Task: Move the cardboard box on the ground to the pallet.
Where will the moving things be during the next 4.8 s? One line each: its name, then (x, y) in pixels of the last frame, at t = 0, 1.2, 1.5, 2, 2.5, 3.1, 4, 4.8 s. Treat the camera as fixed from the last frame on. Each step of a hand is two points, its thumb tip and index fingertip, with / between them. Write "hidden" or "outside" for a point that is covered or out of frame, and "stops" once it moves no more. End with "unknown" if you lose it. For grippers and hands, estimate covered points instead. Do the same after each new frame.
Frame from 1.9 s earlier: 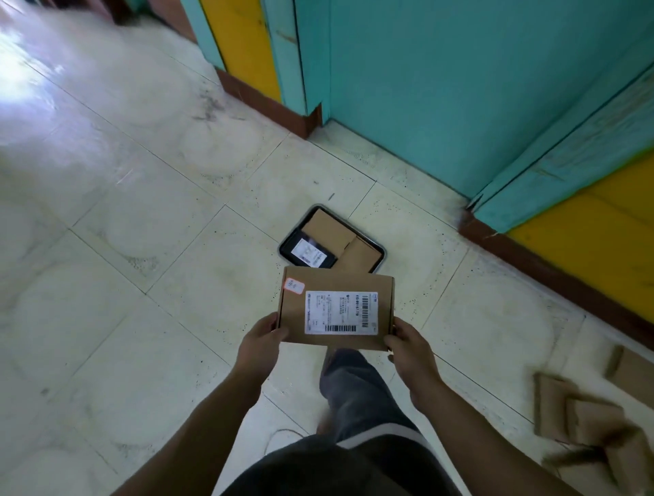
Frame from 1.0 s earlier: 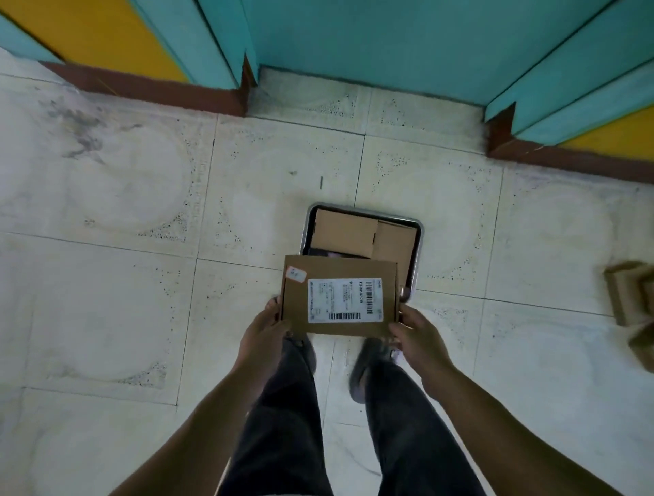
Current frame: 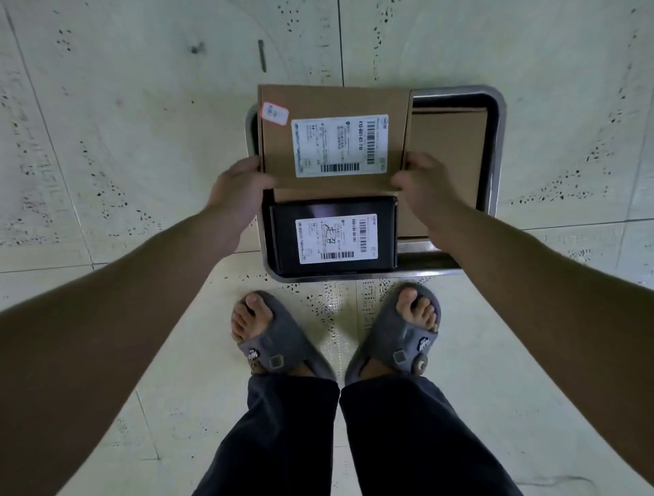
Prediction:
brown cardboard box with white label and small red-edged sticker: (334, 139) (321, 159) stops
left hand: (278, 182)/(292, 165) outside/(354, 395) unknown
right hand: (391, 183)/(381, 162) outside unknown

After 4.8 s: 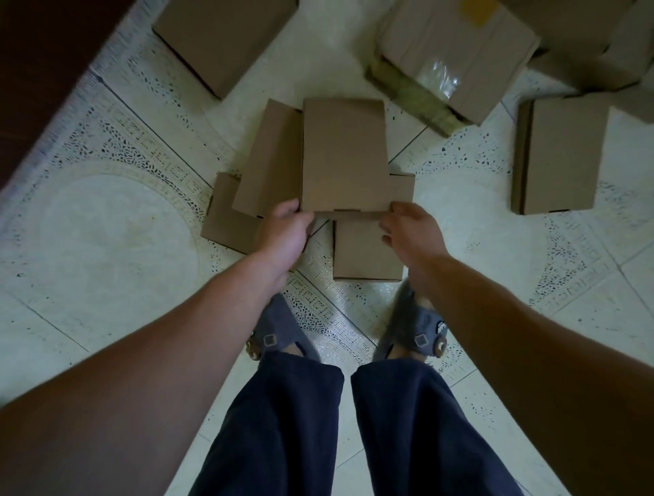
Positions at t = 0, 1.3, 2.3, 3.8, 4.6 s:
plain flat brown cardboard box: (345, 155) hidden outside outside (12, 451)

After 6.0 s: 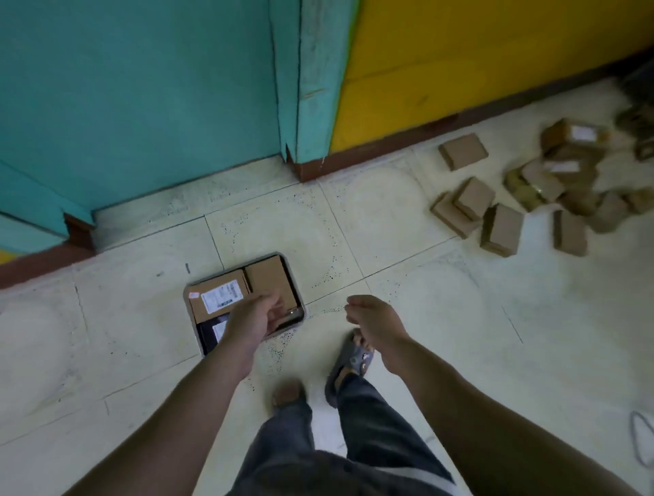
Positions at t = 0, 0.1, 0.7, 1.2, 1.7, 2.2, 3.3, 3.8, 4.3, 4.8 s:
plain flat brown cardboard box: (503, 229) (503, 229) (503, 229) (503, 229) (503, 229) (503, 229) (508, 240) (528, 241) (578, 223) (653, 266)
left hand: (276, 294)/(285, 296) (307, 298)/(316, 297) outside outside outside outside/(650, 192) (521, 251)/(512, 255) (545, 250)/(532, 245) (618, 246)/(601, 240) outside
right hand: (351, 311)/(343, 299) (386, 334)/(380, 320) outside outside outside outside (536, 225)/(525, 222) (566, 225)/(555, 222) (636, 195)/(624, 192) outside

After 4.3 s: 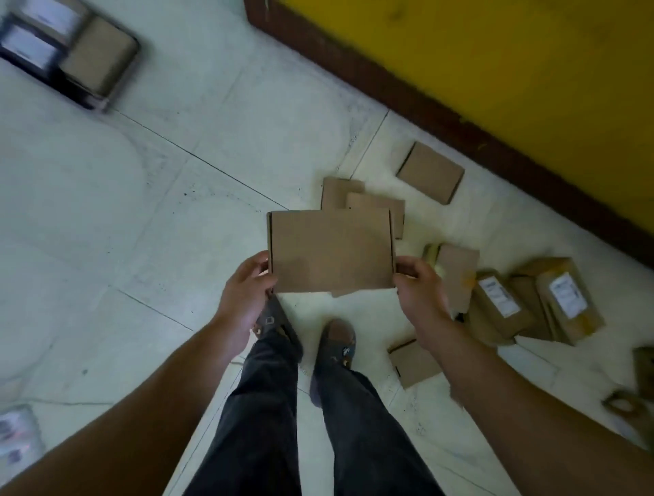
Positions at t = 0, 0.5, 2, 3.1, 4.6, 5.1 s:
plain flat brown cardboard box: (331, 251) (80, 248) outside outside outside outside
left hand: (276, 277)/(276, 255) outside outside outside outside outside
right hand: (396, 270)/(391, 254) (181, 266)/(159, 244) outside outside outside outside

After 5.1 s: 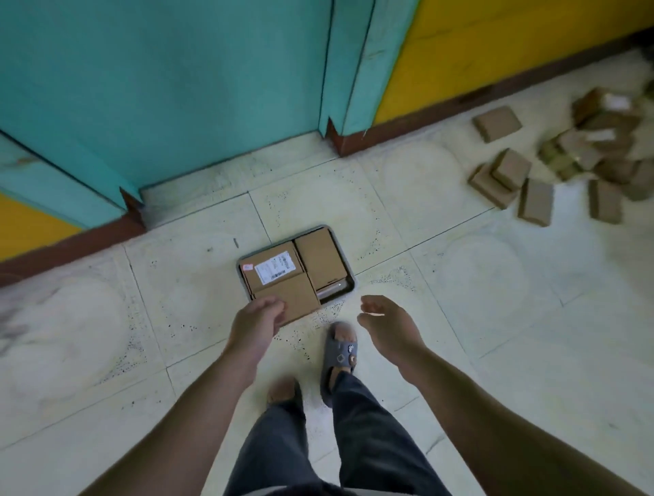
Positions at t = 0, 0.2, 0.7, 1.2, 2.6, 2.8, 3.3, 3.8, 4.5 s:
plain flat brown cardboard box: (511, 169) (511, 169) (511, 169) (511, 169) (511, 169) (511, 169) (513, 171) (551, 160) (639, 99)
left hand: (280, 302)/(289, 299) (324, 299)/(336, 294) outside outside (547, 149)/(540, 150) (522, 159)/(512, 157) (513, 167)/(506, 167) (547, 152)/(541, 152) outside/(648, 94)
right hand: (363, 313)/(360, 294) (418, 343)/(416, 321) outside outside (574, 171)/(567, 175) (542, 180)/(537, 184) (529, 185)/(523, 184) (580, 170)/(574, 167) outside

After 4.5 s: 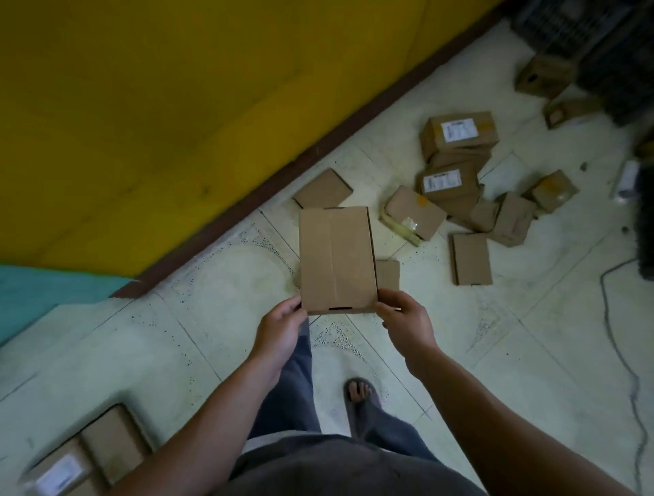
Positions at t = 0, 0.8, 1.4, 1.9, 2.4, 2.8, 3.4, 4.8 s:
plain flat brown cardboard box: (337, 260) outside outside outside outside outside (83, 478) outside
left hand: (306, 312)/(306, 295) outside outside outside outside outside outside outside
right hand: (378, 302)/(372, 290) outside outside outside outside outside (117, 493)/(106, 493) outside

